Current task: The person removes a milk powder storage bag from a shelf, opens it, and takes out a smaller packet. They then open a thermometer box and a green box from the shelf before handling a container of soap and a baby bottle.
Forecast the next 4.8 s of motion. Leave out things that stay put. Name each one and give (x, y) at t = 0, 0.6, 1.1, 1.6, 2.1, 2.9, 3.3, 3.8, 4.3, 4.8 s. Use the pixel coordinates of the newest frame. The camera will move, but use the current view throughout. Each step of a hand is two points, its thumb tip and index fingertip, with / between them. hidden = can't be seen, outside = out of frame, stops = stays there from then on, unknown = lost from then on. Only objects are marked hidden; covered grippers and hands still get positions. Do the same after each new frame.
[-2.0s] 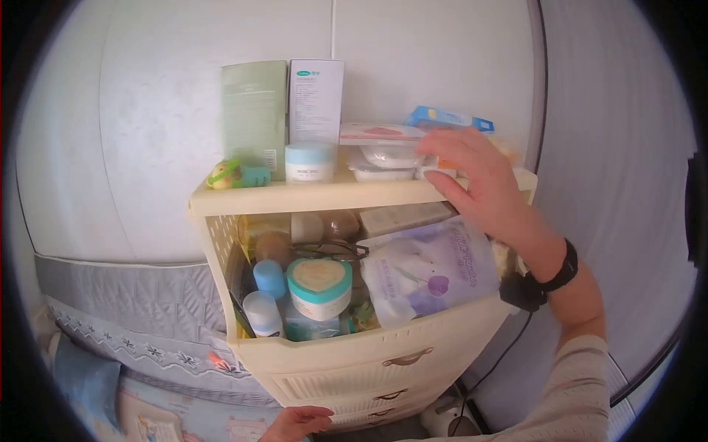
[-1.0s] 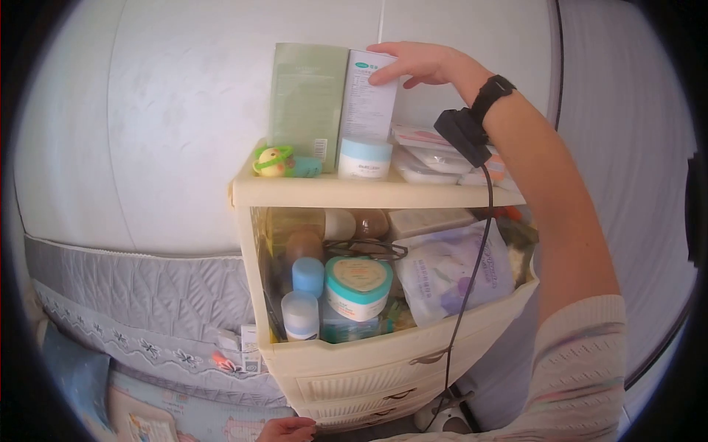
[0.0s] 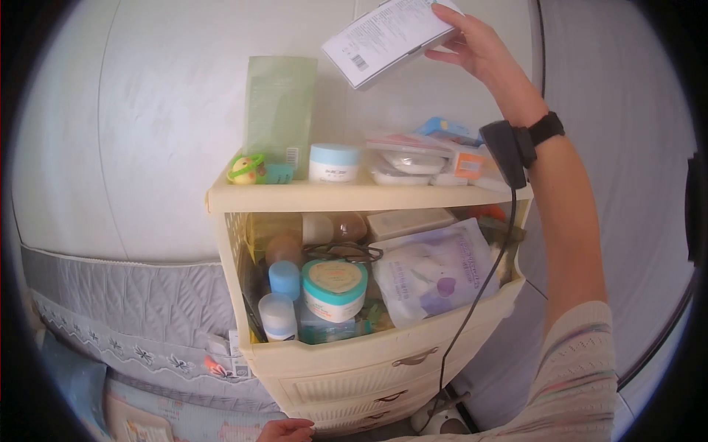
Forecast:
white thermometer box: (393, 39) (388, 315) (278, 436) outside (248, 433) outside outside outside outside outside
left hand: (308, 431)/(312, 424) (304, 435)/(344, 386) outside outside outside outside outside outside outside outside
right hand: (432, 12)/(433, 14) (483, 295)/(418, 188) (307, 441)/(267, 390) outside outside/(244, 431) outside/(253, 430) outside outside outside outside

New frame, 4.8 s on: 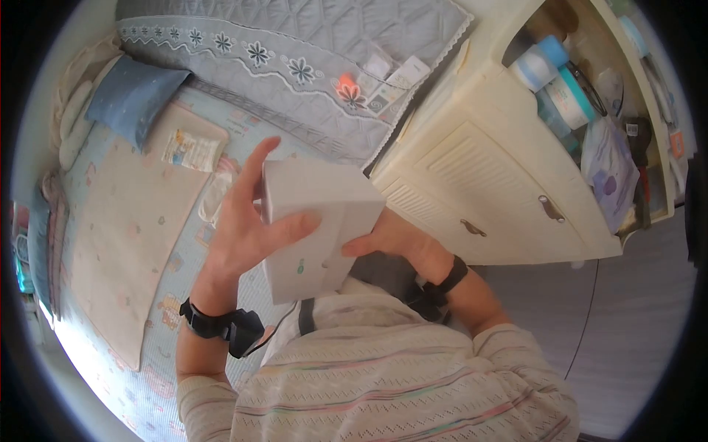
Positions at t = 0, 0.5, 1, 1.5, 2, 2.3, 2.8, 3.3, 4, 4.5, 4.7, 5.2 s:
white thermometer box: (317, 224) (305, 273) (323, 270) (333, 262) (330, 268) (328, 268) (444, 171) hidden hidden hidden hidden hidden
left hand: (313, 221)/(282, 149) (284, 251)/(275, 216) (296, 262)/(280, 206) (317, 261)/(297, 211) (319, 273)/(306, 220) (330, 248)/(318, 210) (467, 247)/(424, 125) unknown
right hand: (348, 249)/(327, 197) (366, 288)/(344, 246) (367, 288)/(346, 246) (364, 290)/(342, 246) (354, 299)/(328, 261) (353, 293)/(324, 260) (496, 220)/(467, 132) unknown

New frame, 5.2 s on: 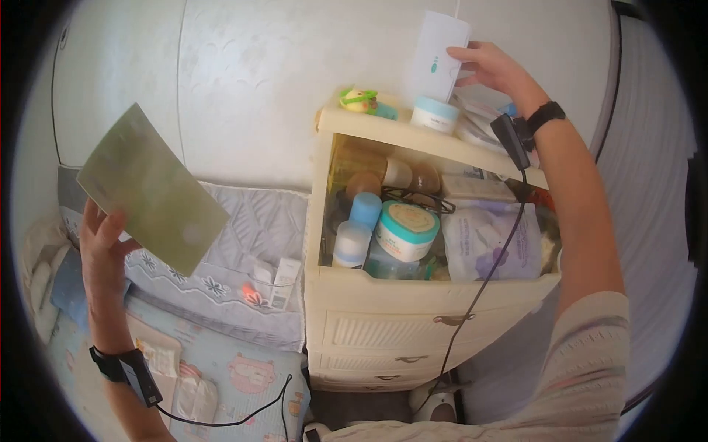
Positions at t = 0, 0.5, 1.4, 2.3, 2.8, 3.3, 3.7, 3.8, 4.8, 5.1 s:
green box: (153, 190) (185, 237) (226, 333) (260, 365) (266, 372) (261, 370) (269, 359) stops
left hand: (116, 207)/(120, 177) (153, 265)/(146, 220) (205, 351)/(199, 309) (231, 394)/(254, 364) (245, 414)/(260, 367) (247, 403)/(260, 364) (244, 388)/(264, 361) stops
right hand: (450, 50)/(445, 49) (453, 60)/(446, 57) (430, 272)/(425, 208) (312, 392)/(289, 367) (336, 371)/(292, 378) (326, 372)/(289, 377) (304, 388)/(297, 357) (303, 389)/(298, 355) (305, 394)/(303, 350) (307, 394)/(306, 348)

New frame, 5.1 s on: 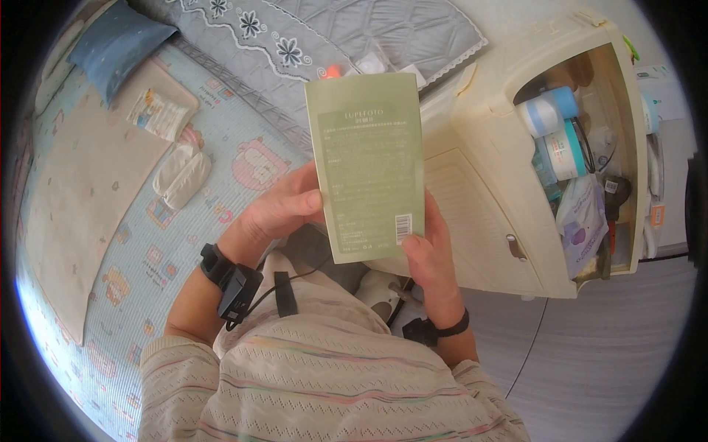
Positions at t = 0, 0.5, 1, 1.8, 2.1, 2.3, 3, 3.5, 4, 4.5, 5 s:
green box: (367, 168) (361, 167) outside hidden hidden hidden hidden (650, 60) (646, 64) (641, 68) (636, 73)
left hand: (324, 195)/(349, 160) (353, 219)/(367, 153) outside unknown
right hand: (402, 238)/(410, 175) (399, 236)/(414, 174) (503, 260)/(533, 196) (525, 290)/(537, 262) (529, 300)/(536, 273) (527, 303)/(534, 275) (522, 304)/(529, 278) (517, 293)/(525, 267) (565, 260)/(574, 234) (592, 113)/(601, 99) (562, 47)/(586, 42)

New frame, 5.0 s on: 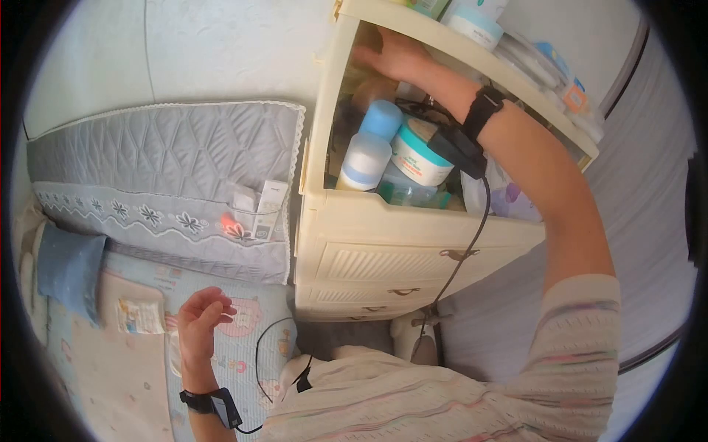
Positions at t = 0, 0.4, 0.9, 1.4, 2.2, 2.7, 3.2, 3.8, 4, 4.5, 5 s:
amber plastic container: hidden hidden hidden hidden (390, 44) (432, 84) (455, 204) (324, 326) (318, 334) (313, 332) (305, 333)
amber container lid: hidden hidden hidden hidden hidden hidden (506, 197) (344, 308) (340, 320) (319, 322) (344, 297)
left hand: (219, 304)/(219, 291) (220, 311)/(221, 300) (241, 316)/(242, 306) (246, 331)/(249, 323) (247, 338)/(250, 330) (260, 339)/(264, 333) (288, 330)/(280, 303) (342, 347)/(314, 301) (336, 353)/(310, 310) (327, 344)/(304, 309) (323, 346)/(293, 309)
right hand: (353, 55)/(375, 19) (370, 58)/(380, 24) (386, 63)/(389, 28) (347, 46)/(370, 19) (366, 51)/(383, 42) (426, 95)/(430, 57) (518, 186)/(453, 173) (338, 320)/(330, 290) (324, 342)/(323, 300) (303, 336)/(307, 310) (334, 294)/(331, 278)

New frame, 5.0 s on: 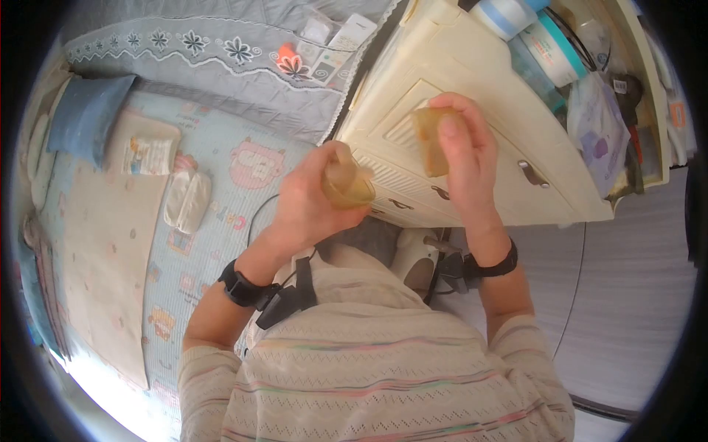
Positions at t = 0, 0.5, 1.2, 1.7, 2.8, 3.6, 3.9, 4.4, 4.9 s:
amber plastic container: (347, 183) (348, 178) (361, 187) (359, 186) (366, 184) (460, 181) (514, 197) (528, 222) (537, 231)
amber container lid: (436, 140) (409, 152) (393, 156) (382, 174) (379, 174) (486, 183) (536, 199) (542, 223) (551, 232)
left hand: (364, 208)/(347, 146) (368, 207)/(348, 134) (375, 213)/(359, 145) (372, 211)/(359, 145) (374, 210)/(364, 159) (459, 217)/(474, 148) (573, 98)/(585, 74) outside outside
right hand: (427, 130)/(425, 112) (402, 158)/(406, 123) (379, 162)/(387, 132) (363, 186)/(374, 148) (367, 162)/(369, 151) (476, 206)/(472, 148) (535, 213)/(528, 168) (544, 233)/(536, 197) (551, 242)/(545, 209)

